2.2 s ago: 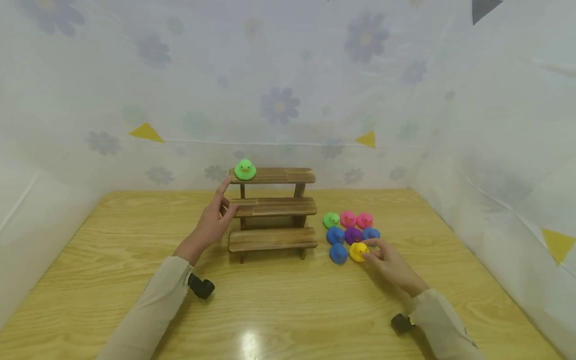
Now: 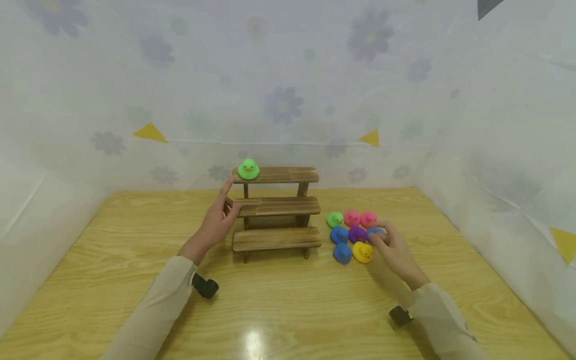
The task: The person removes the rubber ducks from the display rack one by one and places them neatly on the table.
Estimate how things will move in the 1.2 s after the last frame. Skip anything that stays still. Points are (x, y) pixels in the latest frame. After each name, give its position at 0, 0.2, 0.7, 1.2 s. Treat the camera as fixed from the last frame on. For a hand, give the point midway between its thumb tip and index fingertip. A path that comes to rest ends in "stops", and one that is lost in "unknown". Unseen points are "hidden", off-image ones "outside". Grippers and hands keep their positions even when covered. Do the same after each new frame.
right hand: (372, 232) (367, 228) (356, 216) (347, 208)

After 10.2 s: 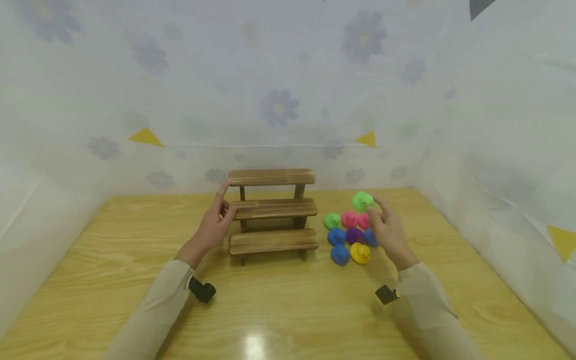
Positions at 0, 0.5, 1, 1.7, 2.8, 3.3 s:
green rubber duck: (363, 202) (369, 212) (378, 225) (382, 241) (379, 252) (380, 254)
right hand: (369, 200) (375, 210) (384, 221) (389, 239) (385, 249) (385, 251)

